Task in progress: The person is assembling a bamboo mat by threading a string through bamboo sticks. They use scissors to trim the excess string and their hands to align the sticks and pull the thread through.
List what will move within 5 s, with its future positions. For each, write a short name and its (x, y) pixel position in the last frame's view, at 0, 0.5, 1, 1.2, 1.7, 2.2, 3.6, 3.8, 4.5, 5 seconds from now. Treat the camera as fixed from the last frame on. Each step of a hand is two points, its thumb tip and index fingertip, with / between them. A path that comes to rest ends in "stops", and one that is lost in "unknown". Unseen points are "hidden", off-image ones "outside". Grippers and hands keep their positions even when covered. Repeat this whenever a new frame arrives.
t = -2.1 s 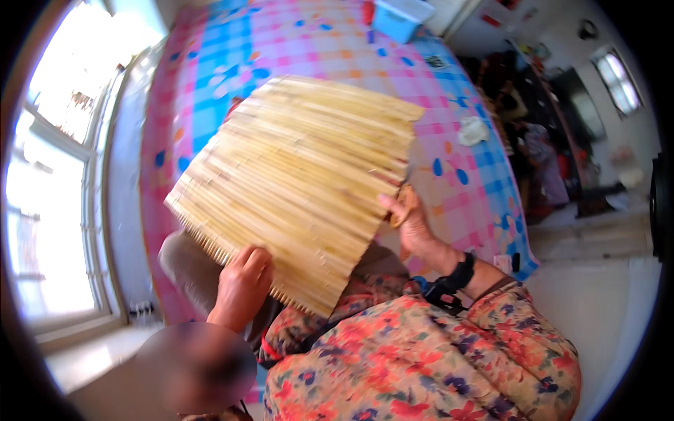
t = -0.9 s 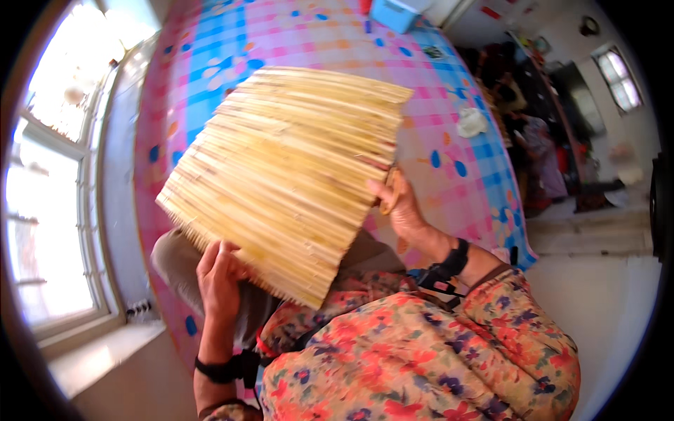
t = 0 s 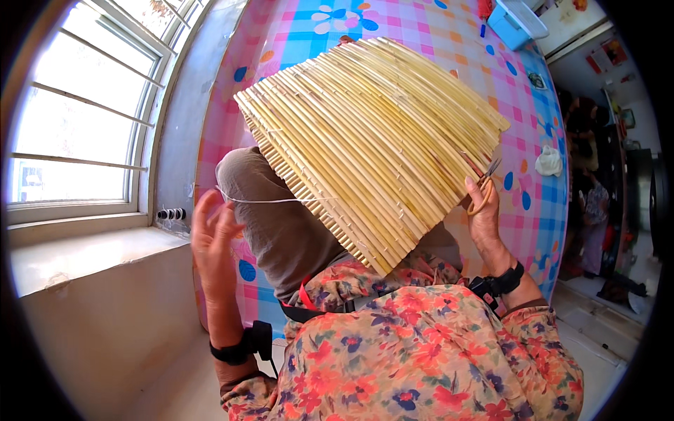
bamboo stick mat: (369, 147) (373, 148) (368, 145) (361, 144) (362, 135) (362, 131) (508, 58) (444, 103) (393, 148) (382, 149)
scissors with orange handles: (485, 182) (486, 183) (496, 195) (395, 180) (352, 171) (344, 158) hidden hidden hidden (493, 150)
white string: (269, 201) (267, 201) (266, 197) (265, 193) (279, 186) (278, 181) hidden hidden hidden hidden
left hand: (217, 210)/(213, 192) (341, 211)/(343, 191) (340, 204)/(338, 178) (342, 203)/(339, 175) (351, 201)/(346, 178) (347, 196)/(342, 171) (419, 209)/(454, 164) (397, 223)/(416, 198) (342, 246)/(348, 237) (341, 245)/(347, 236)
right hand: (469, 178)/(473, 180) (470, 178)/(473, 185) (474, 209)/(478, 183) (384, 195)/(379, 157) (342, 181)/(332, 152) (332, 170)/(317, 141) (528, 100)/(506, 54) (473, 149)/(452, 122) (487, 200)/(472, 191) (496, 168)/(486, 131)

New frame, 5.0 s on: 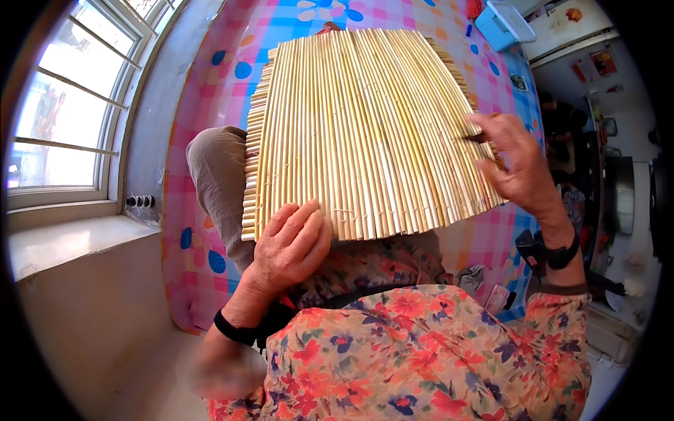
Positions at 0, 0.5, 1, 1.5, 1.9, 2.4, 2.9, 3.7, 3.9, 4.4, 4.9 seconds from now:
bamboo stick mat: (366, 132) (351, 127) (357, 126) (357, 124) (360, 123) (366, 123) (389, 115) outside (252, 38) (300, 114) (286, 109)
scissors with orange handles: (482, 139) (361, 181) (363, 191) (385, 184) (499, 120) (501, 162) (509, 142) (340, 61) (274, 110) (294, 142) (271, 147)
white string: hidden hidden (332, 207) (341, 192) (352, 169) (352, 169) (358, 148) hidden hidden hidden hidden
left hand: (318, 234)/(326, 224) (308, 232)/(314, 223) (308, 228)/(315, 216) (303, 225)/(313, 211) (301, 228)/(310, 208) (316, 231)/(329, 212) (324, 208)/(333, 188) (99, 123)/(112, 100) (157, 162)/(168, 143) (231, 182)/(240, 168) (261, 182)/(269, 168)
right hand: (484, 158)/(476, 119) (378, 183)/(351, 171) (379, 195)/(357, 184) (395, 196)/(375, 173) (498, 113)/(490, 89) (497, 157)/(492, 149) (514, 145)/(500, 134) (318, 96)/(319, 42) (274, 136)/(261, 97) (298, 158)/(288, 134) (279, 163)/(266, 139)

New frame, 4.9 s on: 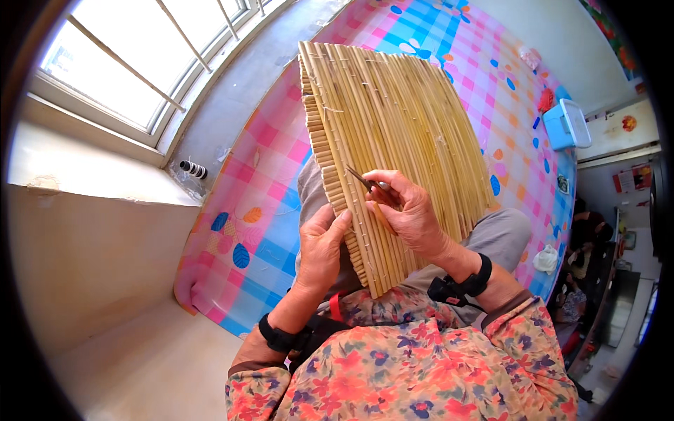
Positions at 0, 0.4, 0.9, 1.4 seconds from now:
bamboo stick mat: (392, 158) (383, 158) (388, 149) (387, 141)
scissors with orange handles: (370, 185) (433, 190) (348, 190) (347, 186)
right hand: (371, 202)/(368, 177) (429, 204)/(428, 183) (357, 204)/(348, 179) (364, 193)/(348, 173)

